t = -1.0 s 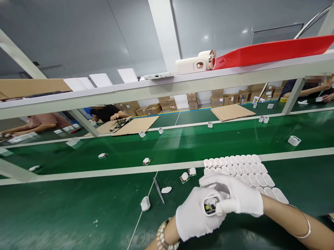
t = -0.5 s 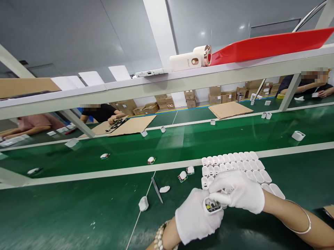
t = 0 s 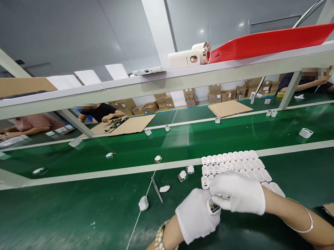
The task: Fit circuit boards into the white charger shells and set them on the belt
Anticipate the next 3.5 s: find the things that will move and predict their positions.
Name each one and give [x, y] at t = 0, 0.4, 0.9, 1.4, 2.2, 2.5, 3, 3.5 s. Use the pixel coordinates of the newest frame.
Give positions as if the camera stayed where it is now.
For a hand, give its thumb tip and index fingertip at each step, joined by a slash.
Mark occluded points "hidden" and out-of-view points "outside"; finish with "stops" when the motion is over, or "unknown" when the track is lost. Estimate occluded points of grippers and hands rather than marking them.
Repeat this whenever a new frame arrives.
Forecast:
white charger shell with circuit board: [213, 206] [200, 180] [214, 156] [221, 143] stops
white charger shell: [205, 182] [204, 182] [203, 182] [180, 175] [190, 179] [191, 181] [193, 181] [197, 189]
circuit board with white cap: [158, 159] [158, 159] [158, 159] [171, 166] [196, 179] [198, 180] [200, 180] [206, 190]
left hand: [217, 211]/[217, 217] [205, 177]/[211, 168] [209, 195]/[207, 188] [187, 182]/[188, 184] [190, 181]/[195, 166] [190, 183]/[195, 170] [189, 182]/[195, 171] [197, 192]/[205, 179]
right hand: [216, 196]/[221, 204] [203, 187]/[199, 180] unknown

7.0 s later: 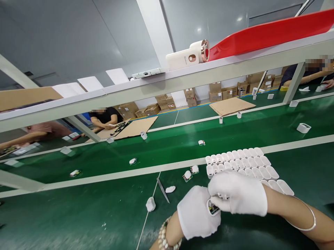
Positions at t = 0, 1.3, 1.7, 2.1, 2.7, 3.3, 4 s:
white charger shell: [213, 206] [233, 139] stops
white charger shell: [210, 171] hidden [191, 168] [197, 167] [203, 185] stops
circuit board with white cap: [201, 142] [213, 141] [214, 141] [209, 149] [215, 183] [217, 189] [217, 187]
right hand: [214, 199]/[216, 204] [209, 140]/[210, 137] [210, 140]/[210, 140] [212, 156]/[206, 141] [221, 185]/[225, 197] [226, 194]/[235, 207] [225, 191]/[229, 207]

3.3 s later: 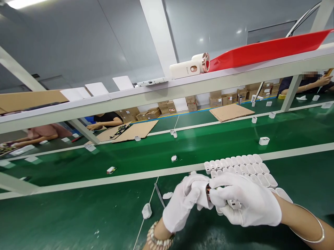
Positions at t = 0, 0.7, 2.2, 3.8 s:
white charger shell: [202, 194] [201, 193] [214, 214] [239, 144]
circuit board with white cap: [213, 195] [214, 193] [213, 214] hidden
white charger shell: hidden hidden [206, 168] [198, 169]
left hand: [200, 186]/[209, 183] [200, 184]/[207, 180] [220, 205]/[221, 194] [200, 168]/[202, 170]
right hand: [223, 201]/[231, 214] [222, 198]/[225, 214] [213, 210]/[210, 205] unknown

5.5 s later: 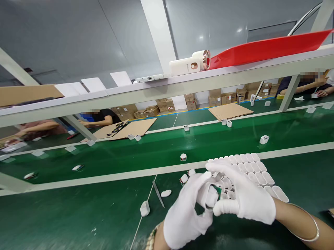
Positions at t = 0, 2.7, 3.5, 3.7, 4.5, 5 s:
white charger shell: [204, 194] [223, 151] stops
white charger shell: hidden [218, 204] [203, 187] [203, 188] [205, 195] [205, 195]
circuit board with white cap: [183, 157] [183, 157] [225, 145] [221, 181] [218, 195] [216, 195]
left hand: [209, 204]/[210, 175] [227, 215]/[224, 205] [202, 195]/[200, 173] [201, 193]/[204, 178] [201, 197]/[205, 179] [201, 197]/[206, 181]
right hand: [211, 210]/[203, 172] [209, 146]/[208, 145] [226, 154]/[220, 140] [220, 194]/[217, 178] [213, 211]/[228, 211] [214, 212]/[222, 209]

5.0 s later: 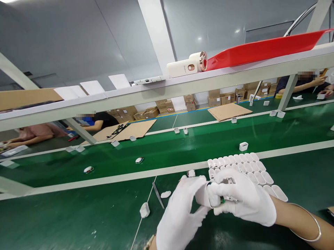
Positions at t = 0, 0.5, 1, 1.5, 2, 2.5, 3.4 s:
white charger shell: [204, 196] [206, 210] [207, 207] [205, 212] [207, 208] [210, 213] [211, 207]
circuit board with white cap: [214, 195] [210, 212] [212, 210] [210, 212] [210, 210] [213, 215] [208, 208]
left hand: [199, 198]/[204, 181] [218, 205]/[211, 174] [219, 205]/[210, 169] [217, 206]/[193, 167] [220, 205]/[197, 166] [216, 204]/[207, 173] [225, 210]/[210, 167]
right hand: [212, 212]/[220, 210] outside/[205, 219] [212, 246]/[206, 191] [209, 242]/[207, 210] [208, 233]/[203, 217] [214, 248]/[196, 180] [210, 216]/[197, 197]

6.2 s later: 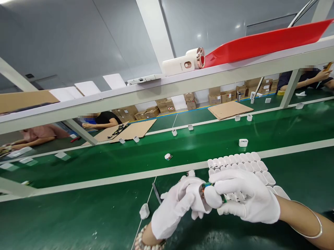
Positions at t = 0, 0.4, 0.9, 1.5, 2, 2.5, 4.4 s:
white charger shell: [199, 197] [200, 201] [201, 200] hidden hidden [209, 218] [207, 193]
circuit board with white cap: [213, 197] [212, 202] [211, 202] [212, 210] [212, 216] [210, 220] [206, 195]
right hand: [218, 212]/[216, 204] [217, 215]/[222, 218] [216, 214]/[214, 213] unknown

